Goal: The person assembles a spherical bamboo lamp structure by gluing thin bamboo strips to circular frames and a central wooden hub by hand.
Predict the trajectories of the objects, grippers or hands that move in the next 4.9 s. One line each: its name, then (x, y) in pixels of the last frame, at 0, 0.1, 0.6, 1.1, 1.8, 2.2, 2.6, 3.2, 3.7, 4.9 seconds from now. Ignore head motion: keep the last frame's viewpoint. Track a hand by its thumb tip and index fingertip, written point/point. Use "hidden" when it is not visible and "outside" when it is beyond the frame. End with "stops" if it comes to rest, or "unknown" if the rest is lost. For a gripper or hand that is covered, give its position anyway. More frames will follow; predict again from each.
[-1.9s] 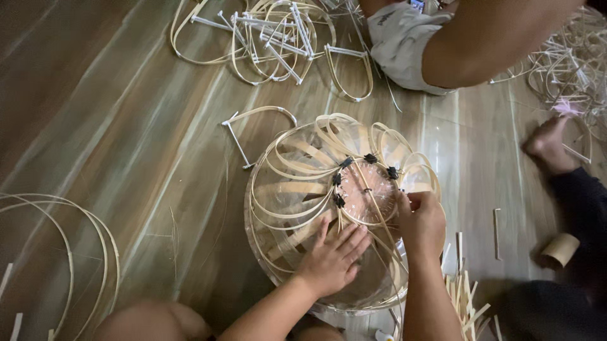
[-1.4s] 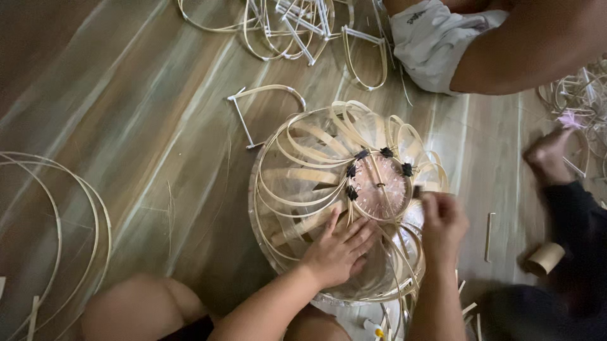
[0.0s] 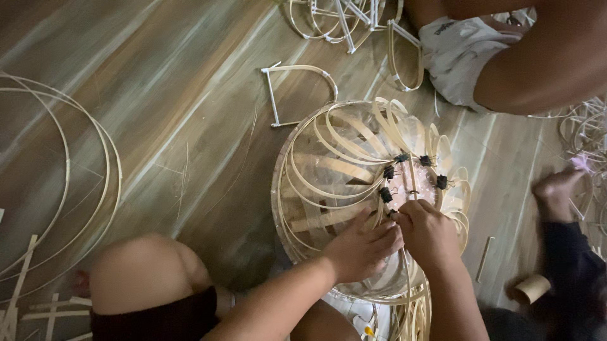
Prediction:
round bamboo lamp frame: (370, 201) (363, 197) (362, 194) (365, 194) (370, 186) (379, 195) (378, 196) (382, 193) stops
wooden-handled knife: hidden hidden hidden hidden hidden (308, 325) outside (353, 332) (352, 312) (335, 264)
pair of thin bamboo strips: (410, 279) (402, 277) (405, 269) (430, 276) (430, 276) (430, 276) (430, 276) (430, 276) (430, 276) (422, 264)
left hand: (381, 261)/(396, 237) (378, 260)/(393, 236) (371, 258)/(388, 232) (364, 250)/(383, 226) (289, 238)/(283, 227) (307, 248)/(302, 241) (301, 248)/(296, 240) (310, 246)/(303, 244) (310, 249)/(304, 245) (345, 276)/(346, 255)
right hand: (392, 211)/(399, 211) (391, 211)/(398, 207) (376, 301)/(388, 281) (355, 338)/(352, 322) (331, 318)/(328, 300) (300, 330)/(310, 327) outside/(351, 340) (335, 328)/(343, 317) (328, 299)/(333, 282) (333, 292)/(333, 288)

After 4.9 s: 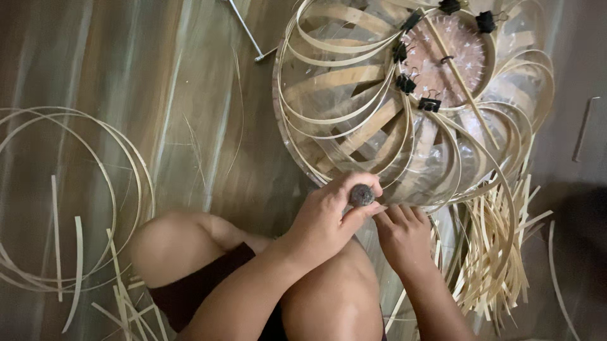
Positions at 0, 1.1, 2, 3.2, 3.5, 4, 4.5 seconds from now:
round bamboo lamp frame: (412, 93) (420, 100) (420, 100) (426, 99) (437, 97) stops
wooden-handled knife: (361, 196) (331, 252) (344, 238) (381, 242) (418, 256) (440, 248) (449, 243)
pair of thin bamboo strips: (479, 166) (490, 173) (490, 173) (455, 176) (461, 173) stops
left hand: (377, 206)/(373, 183) (337, 267)/(334, 247) (329, 255)/(326, 243) (367, 244)/(365, 228) (392, 259)/(393, 234) (397, 247)/(398, 219) (326, 209)/(334, 190)
right hand: (381, 219)/(380, 216) (424, 225)/(431, 219) (399, 264)/(406, 247) (370, 215)/(369, 207) (379, 228)/(381, 220) (364, 216)/(368, 213) (397, 226)/(399, 214)

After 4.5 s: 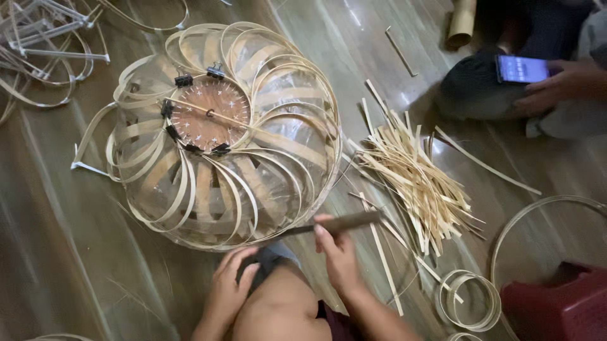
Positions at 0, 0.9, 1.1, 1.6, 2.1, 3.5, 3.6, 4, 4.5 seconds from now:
round bamboo lamp frame: (226, 135) (228, 137) (229, 135) (224, 138) (229, 145) (204, 166) stops
wooden-handled knife: (324, 225) (358, 274) (354, 272) (336, 265) stops
straight bamboo stick: (226, 119) (226, 119) (226, 119) (226, 119) (226, 119) (203, 144) (204, 145) stops
left hand: (257, 261)/(253, 241) (279, 263)/(278, 237) (279, 254)/(284, 229) (277, 258)/(266, 231) (266, 262)/(258, 233) (224, 189)/(206, 170) (215, 191)/(206, 172) (216, 195)/(205, 187) (211, 188)/(209, 190)
right hand: (317, 230)/(314, 219) (351, 280)/(364, 273) (353, 276)/(364, 260) (334, 216)/(336, 205) (325, 181)/(322, 186) (314, 228)/(310, 227) (315, 226)/(311, 226) (317, 226)/(314, 226) (331, 161)/(329, 157)

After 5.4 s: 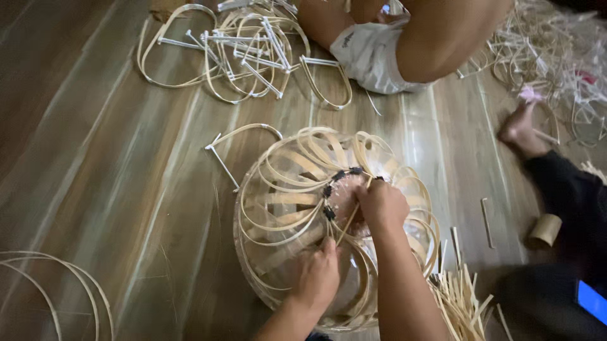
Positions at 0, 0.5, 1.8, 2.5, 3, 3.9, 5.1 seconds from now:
round bamboo lamp frame: (336, 227) (328, 227) (328, 220) (334, 226) (346, 226) (355, 226) (340, 222)
left hand: (338, 247)/(334, 246) (345, 265)/(341, 256) (343, 254)/(343, 257) (337, 249)/(332, 254) (322, 253)/(315, 249) (320, 251)/(315, 252) (262, 315)/(259, 294)
right hand: (359, 189)/(372, 194) (365, 191)/(376, 200) (372, 179)/(379, 185) (368, 189)/(369, 173) (362, 189)/(361, 176) (441, 263)/(435, 264) (401, 271)/(387, 261)

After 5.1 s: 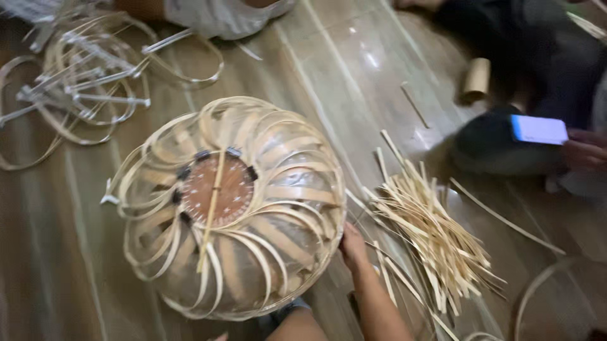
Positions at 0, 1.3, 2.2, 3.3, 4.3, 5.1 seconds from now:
pair of thin bamboo strips: hidden (420, 225) (400, 232) (305, 286) (292, 234) (296, 229)
left hand: (234, 317)/(223, 301) (196, 317)/(199, 306) (196, 334)/(202, 317) (273, 275)/(276, 264) (252, 249)/(252, 226) (257, 248)/(256, 223)
right hand: (338, 207)/(325, 204) (408, 223)/(424, 212) (398, 237)/(405, 236) (328, 295)/(323, 279) (307, 247)/(305, 234) (313, 241)/(311, 227)

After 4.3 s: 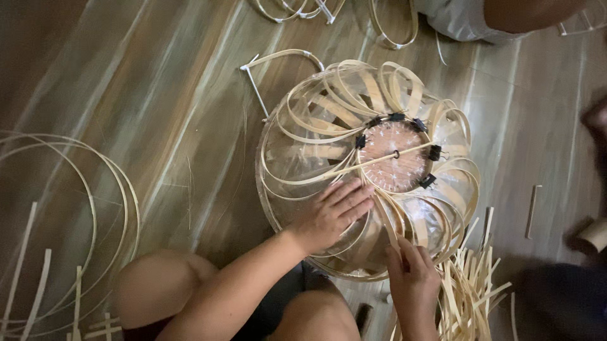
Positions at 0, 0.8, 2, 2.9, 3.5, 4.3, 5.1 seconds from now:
round bamboo lamp frame: (368, 170) (365, 167) (365, 165) (371, 165) (369, 162) (360, 161) (369, 168)
glue bottle with yellow cap: (395, 303) (395, 303) (395, 303) (395, 303) (395, 303) (451, 294) (406, 218)
pair of thin bamboo strips: (395, 232) (400, 230) (398, 232) (394, 252) (385, 293) (372, 284) (404, 273)
left hand: (353, 214)/(373, 199) (360, 218)/(378, 200) (364, 216)/(385, 199) (348, 217)/(380, 194) (328, 212)/(359, 192) (314, 208)/(352, 189) (358, 220)/(375, 198)
right hand: (391, 250)/(399, 239) (397, 249)/(405, 238) (401, 226)/(404, 218) (408, 236)/(411, 232) (404, 340)/(410, 338) (438, 285)/(450, 282) (396, 226)/(416, 209)

